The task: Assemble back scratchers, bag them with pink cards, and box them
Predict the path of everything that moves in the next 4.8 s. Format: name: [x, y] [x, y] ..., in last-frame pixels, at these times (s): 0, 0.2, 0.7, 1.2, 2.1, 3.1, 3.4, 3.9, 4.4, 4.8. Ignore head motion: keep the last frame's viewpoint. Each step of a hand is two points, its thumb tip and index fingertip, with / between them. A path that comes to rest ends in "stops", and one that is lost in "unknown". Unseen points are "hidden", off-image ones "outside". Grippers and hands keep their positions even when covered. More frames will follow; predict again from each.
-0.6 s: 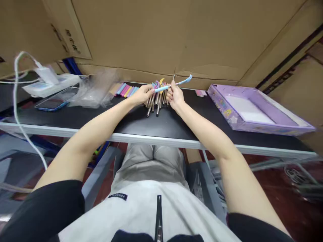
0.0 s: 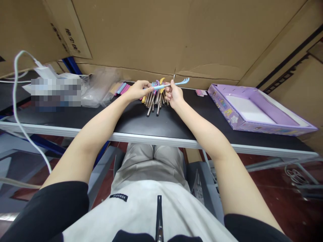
light blue back scratcher: [170, 85] [171, 83] [170, 83] [186, 91] [178, 97] [178, 97] [180, 99] [180, 89] [180, 71] [174, 77]
left hand: [155, 89]/[150, 92] [154, 89]/[151, 91] [155, 92]/[154, 92] [154, 94]/[156, 93] [145, 85]/[147, 84] [147, 86]/[147, 86] [148, 86]/[148, 86] [162, 88]/[162, 90] [167, 86]/[168, 84] [161, 84]/[163, 83]
right hand: [168, 72]/[166, 84] [170, 71]/[167, 82] [168, 73]/[165, 79] [188, 84]/[185, 84] unknown

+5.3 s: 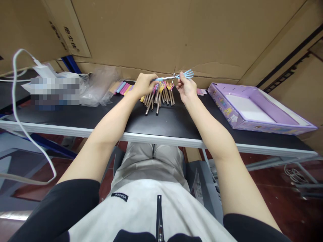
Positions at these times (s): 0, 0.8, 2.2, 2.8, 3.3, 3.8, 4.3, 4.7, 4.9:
light blue back scratcher: [171, 78] [171, 74] [168, 71] [175, 82] [182, 95] stops
left hand: [157, 81]/[158, 84] [160, 78]/[159, 81] [141, 77]/[141, 79] [173, 86]/[172, 92] [157, 84]/[156, 86] [143, 87]/[142, 89] [148, 89]/[148, 92] stops
right hand: [181, 64]/[179, 77] [179, 60]/[179, 75] [203, 56]/[195, 71] [174, 76]/[178, 83] [181, 96]/[180, 98] [179, 94]/[183, 94] [182, 89]/[184, 93] [189, 93]/[189, 94] [188, 96]/[187, 95]

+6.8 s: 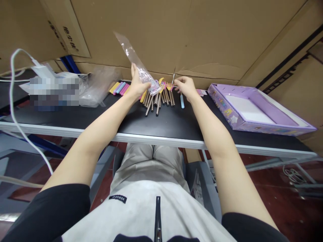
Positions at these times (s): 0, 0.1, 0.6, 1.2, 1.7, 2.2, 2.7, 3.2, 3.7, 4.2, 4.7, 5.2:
clear plastic bag: [139, 65] [140, 63] [145, 68] [154, 90] [145, 91] [147, 90] [147, 90] [149, 83] [152, 86] [146, 87] [136, 89] [137, 90]
left hand: [152, 83]/[142, 62] [156, 86]/[145, 61] [156, 85]/[148, 65] [152, 100]/[160, 80] [155, 95]/[159, 90] [153, 92]/[159, 91] [155, 92]/[158, 92] [154, 86]/[160, 81] [141, 89]/[144, 81] [156, 99]/[162, 83] [151, 91]/[154, 90] [149, 92]/[152, 91]
right hand: [175, 81]/[173, 82] [163, 80]/[164, 85] [160, 93]/[161, 91] [160, 92]/[166, 93] [155, 94]/[160, 95] [156, 93]/[162, 94] [154, 97]/[159, 95] [160, 90]/[165, 89] [168, 94]/[170, 92] [164, 96]/[164, 94] [172, 97]/[175, 96] [187, 102]/[188, 99]

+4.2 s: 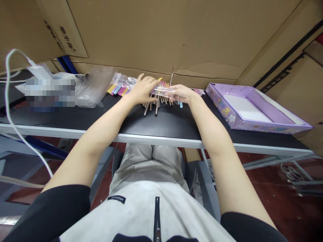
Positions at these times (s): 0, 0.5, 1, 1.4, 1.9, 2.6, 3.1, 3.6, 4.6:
light blue back scratcher: [181, 101] [181, 101] [182, 95] [183, 81] [180, 92] [172, 94] [156, 93] [150, 92] [145, 89]
clear plastic bag: [144, 87] [134, 89] [135, 90] [134, 89] [134, 90] [135, 91] [137, 92] [137, 92] [141, 87]
left hand: [155, 98]/[160, 83] [149, 91]/[152, 90] [147, 92]/[151, 91] [145, 92]/[148, 91] [145, 93]/[147, 91] [150, 95]/[152, 92] [152, 95]/[153, 93] [149, 94]/[152, 92] [150, 92]/[154, 93]
right hand: [162, 96]/[162, 93] [171, 97]/[173, 96] [185, 101]/[187, 98] [190, 88]/[192, 88] [190, 95]/[194, 92] [181, 97]/[186, 94] [169, 98]/[170, 93] [168, 98]/[173, 96] [159, 99]/[167, 99]

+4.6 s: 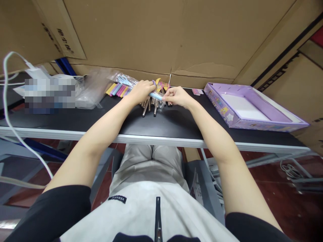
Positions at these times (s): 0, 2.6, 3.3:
light blue back scratcher: [144, 89] [181, 103] [179, 102]
clear plastic bag: [140, 87] [185, 104] [182, 104]
left hand: [149, 92]/[153, 93] [82, 92]/[61, 86] [123, 67]/[124, 64]
right hand: [158, 99]/[165, 99] [182, 105]/[185, 102] [179, 103]/[183, 96]

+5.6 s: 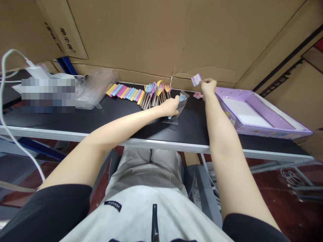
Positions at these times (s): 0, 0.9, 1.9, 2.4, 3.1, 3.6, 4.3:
light blue back scratcher: [176, 108] [159, 94] [145, 101] stops
clear plastic bag: [176, 109] [158, 95] [149, 101] stops
left hand: [175, 111]/[177, 102] [148, 102]/[152, 94] [143, 104]/[147, 97] [177, 90]/[176, 92] stops

